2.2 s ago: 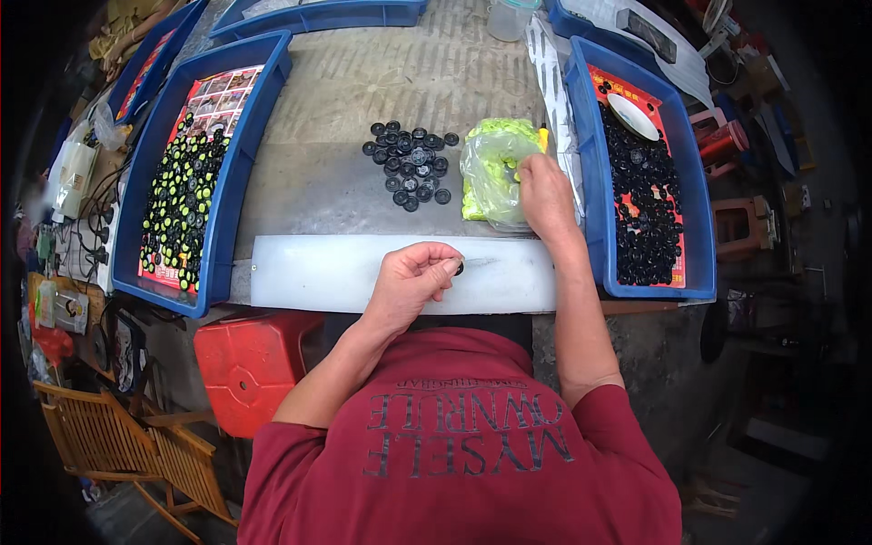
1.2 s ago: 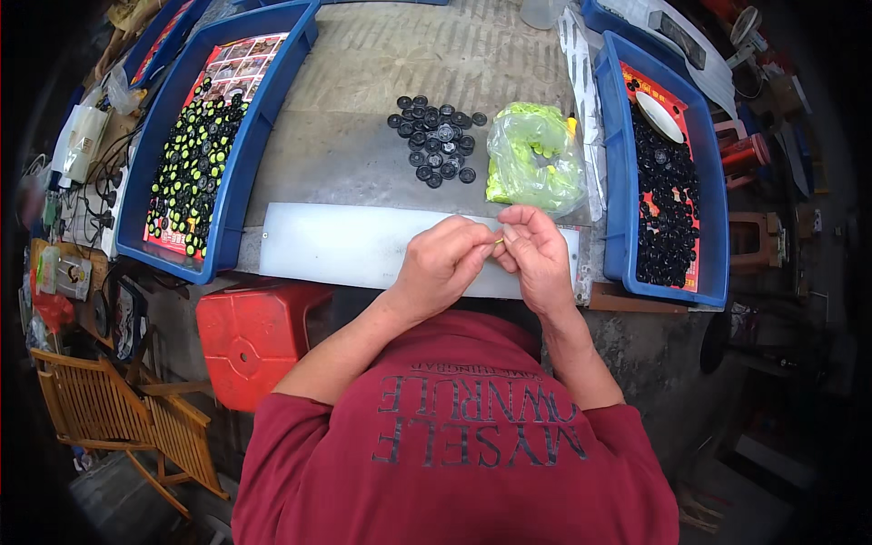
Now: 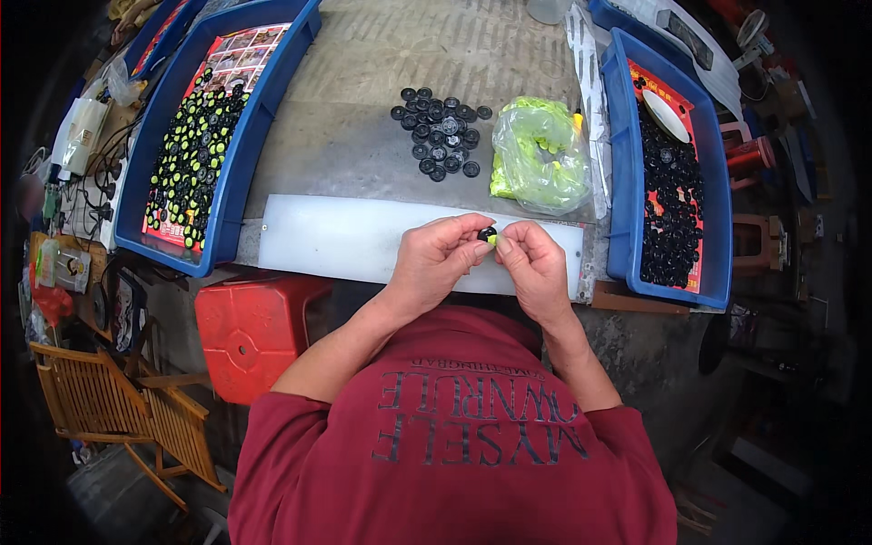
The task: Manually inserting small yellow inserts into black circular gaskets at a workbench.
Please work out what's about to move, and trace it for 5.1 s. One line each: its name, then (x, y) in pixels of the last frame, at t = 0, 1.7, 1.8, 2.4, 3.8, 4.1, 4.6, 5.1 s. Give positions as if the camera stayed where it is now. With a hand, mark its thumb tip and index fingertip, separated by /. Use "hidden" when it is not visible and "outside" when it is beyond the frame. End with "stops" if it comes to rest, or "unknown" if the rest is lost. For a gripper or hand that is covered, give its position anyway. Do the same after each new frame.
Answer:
black circular gasket: (486, 234) (486, 241) (487, 241) (485, 236) (487, 246) (485, 239) (460, 221) hidden
small yellow insert: (493, 240) (486, 244) (487, 243) (485, 240) (487, 247) (485, 242) (460, 224) hidden
left hand: (486, 247)/(490, 222) (485, 248)/(493, 229) (484, 248)/(492, 228) (483, 249)/(493, 229) (487, 249)/(498, 243) (484, 243)/(495, 233) (454, 228)/(462, 216) (167, 142)/(185, 121)

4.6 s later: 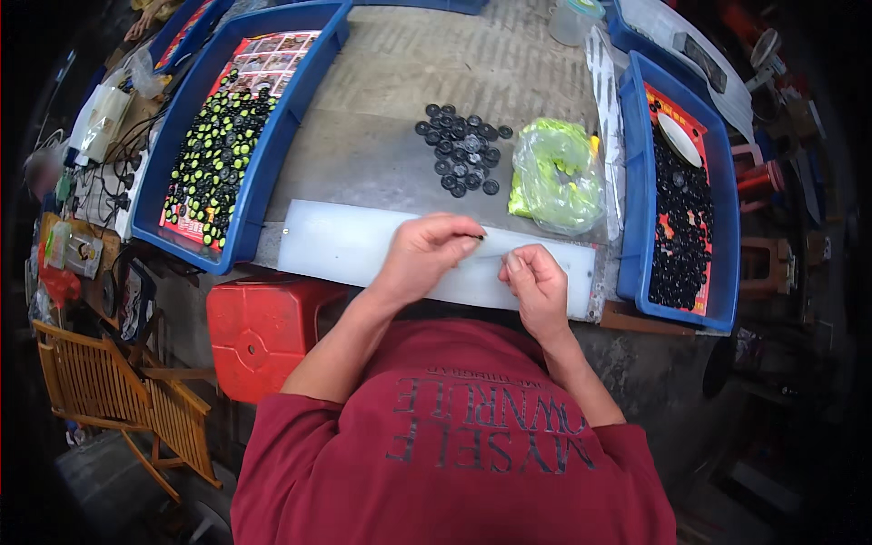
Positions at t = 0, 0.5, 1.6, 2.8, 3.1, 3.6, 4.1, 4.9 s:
black circular gasket: (448, 181) (448, 181) (460, 188) (497, 253) (494, 252) (505, 238) (504, 243) (503, 248)
small yellow insert: hidden hidden hidden hidden hidden (537, 231) (517, 244) (510, 250)
left hand: (472, 243)/(480, 232) (191, 138)/(210, 119) (458, 191)/(461, 189) (491, 256)/(495, 245) (488, 256)/(493, 247) (499, 238)/(506, 229) (500, 246)/(505, 234) (501, 252)/(507, 245)
right hand: (512, 258)/(507, 265) (506, 264)/(505, 268) (505, 263)/(504, 268) (578, 181)/(578, 177) (575, 183)/(572, 181) (550, 224)/(540, 231) (530, 242)/(524, 249) (518, 253)/(512, 254)

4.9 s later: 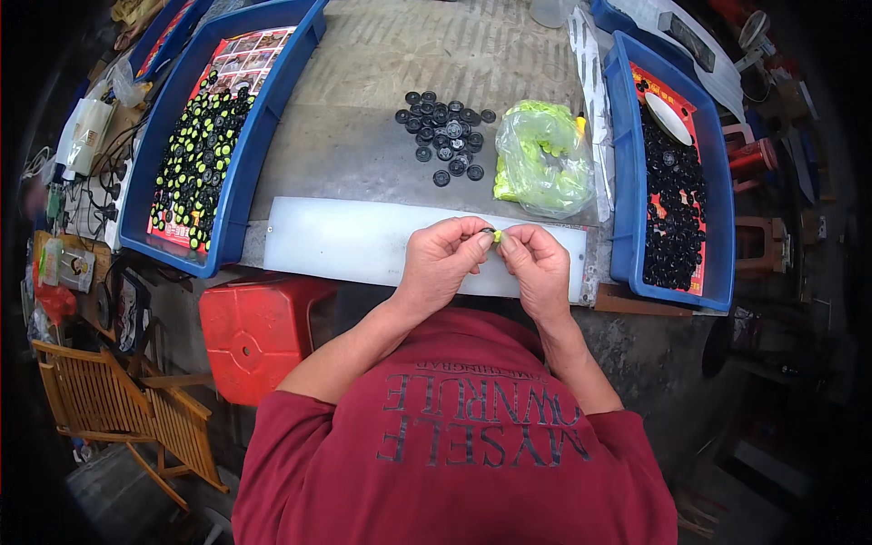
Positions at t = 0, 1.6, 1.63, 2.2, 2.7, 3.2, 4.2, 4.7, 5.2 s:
left hand: (488, 239)/(494, 231) (489, 248)/(497, 227) (489, 248)/(497, 227) (486, 251)/(496, 234) (490, 245)/(501, 231) (492, 245)/(502, 229) (492, 255)/(504, 241) stops
right hand: (506, 239)/(500, 240) (505, 240)/(510, 245) (504, 240)/(509, 245) (503, 242)/(518, 252) (507, 242)/(501, 246) (504, 243)/(498, 244) (500, 255)/(501, 254) (501, 255)/(505, 253) (507, 250)/(512, 248)

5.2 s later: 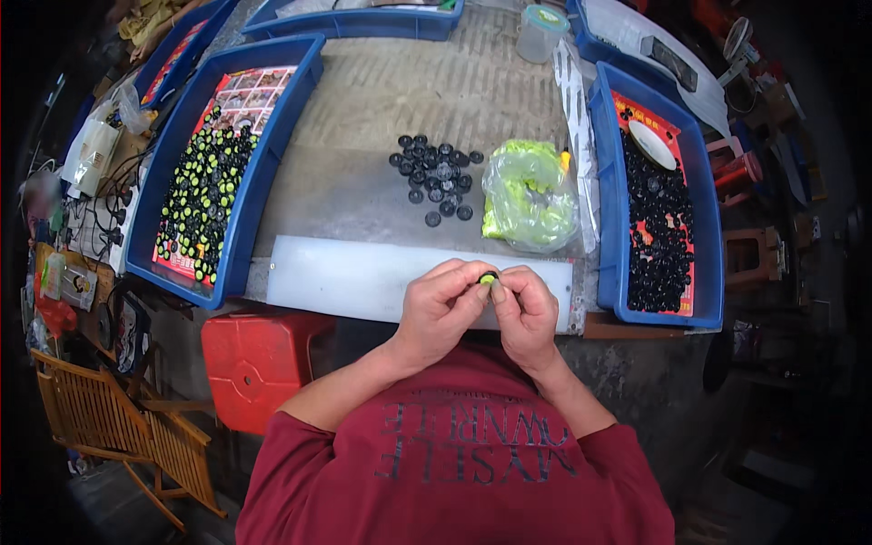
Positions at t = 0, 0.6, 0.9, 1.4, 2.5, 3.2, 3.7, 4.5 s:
black circular gasket: (488, 278) (484, 270) (484, 271) (379, 201) hidden hidden hidden hidden
small yellow insert: (486, 279) (484, 273) (484, 273) (378, 202) hidden hidden hidden hidden
black circular gasket: (432, 218) (432, 218) (432, 218) (432, 218) (432, 217) (479, 275) stops
left hand: (482, 287)/(492, 275) (478, 277)/(488, 261) (479, 280)/(489, 264) (378, 208)/(383, 200) (431, 220)/(430, 206) (474, 271)/(481, 259) (487, 281)/(493, 257) (480, 275)/(488, 257)
right hand: (495, 284)/(500, 283) (492, 278)/(494, 278) (490, 277)/(493, 281) (489, 275)/(490, 278) (483, 280)/(484, 281) (492, 270)/(489, 274) (498, 268)/(495, 272) (506, 262)/(503, 265)

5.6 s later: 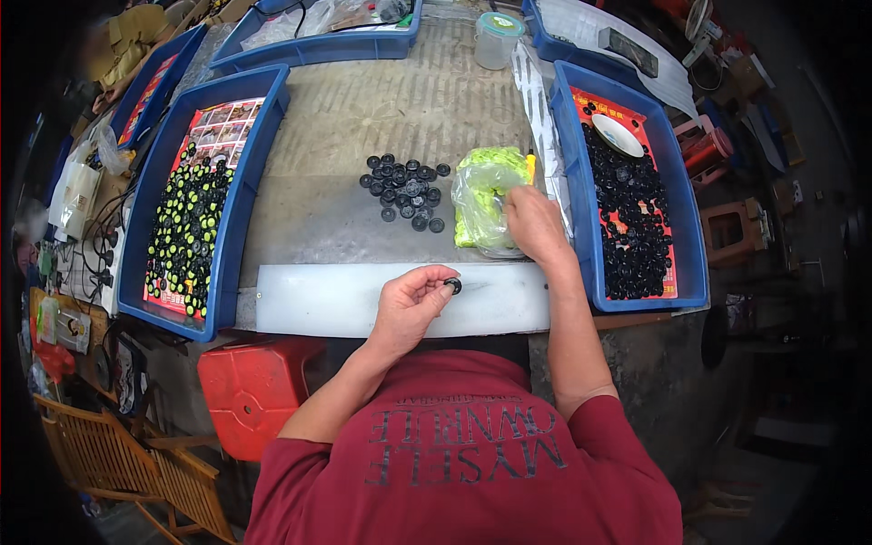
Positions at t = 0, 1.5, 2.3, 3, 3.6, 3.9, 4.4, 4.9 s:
right hand: (514, 205)/(516, 202) (468, 279)/(474, 274) (475, 277)/(472, 282) (473, 276)/(470, 279) (473, 274)/(467, 279) (472, 275)/(466, 280) (470, 275)/(468, 283) (464, 279)/(469, 286)

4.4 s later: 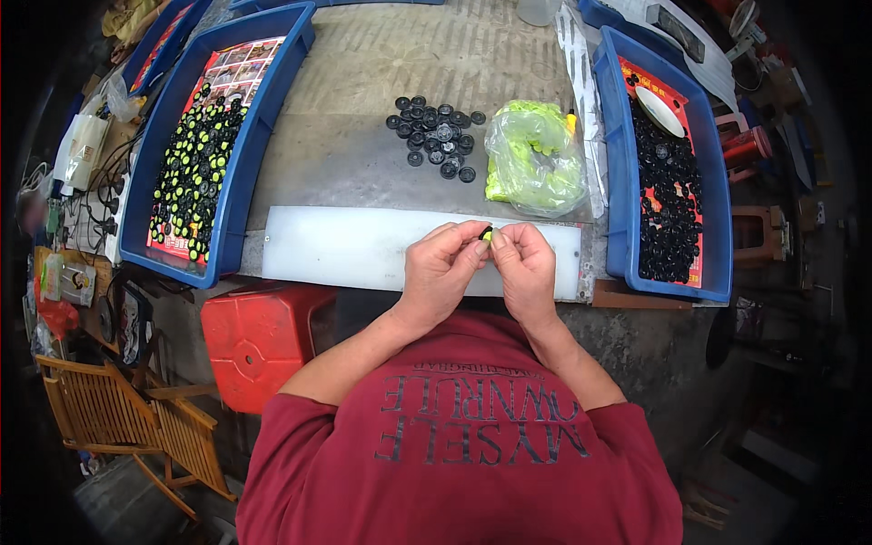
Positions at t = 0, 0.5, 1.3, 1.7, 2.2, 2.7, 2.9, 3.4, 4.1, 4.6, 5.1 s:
black circular gasket: (486, 233) (484, 234) (486, 240) (486, 243) (483, 240) (485, 241) (483, 237) (479, 240) (477, 236) (409, 198) hidden
small yellow insert: (488, 236) (483, 237) (485, 243) (485, 246) (483, 241) (483, 244) (483, 238) (479, 241) (476, 237) (408, 198) hidden
left hand: (483, 245)/(489, 225) (480, 245)/(486, 229) (484, 252)/(492, 232) (484, 257)/(494, 237) (482, 252)/(491, 231) (479, 255)/(489, 234) (483, 245)/(494, 230) (479, 248)/(491, 236) (475, 241)/(489, 226) (408, 207)/(416, 193) (181, 139)/(197, 112)
right hand: (499, 232)/(496, 240) (492, 235)/(496, 244) (494, 247)/(493, 249) (492, 250)/(492, 252) (490, 250)/(490, 249) (490, 248)/(492, 248) (493, 247)/(490, 246) (487, 251)/(487, 250) (489, 244)/(484, 247) (502, 240)/(499, 245) (495, 243)/(493, 246)

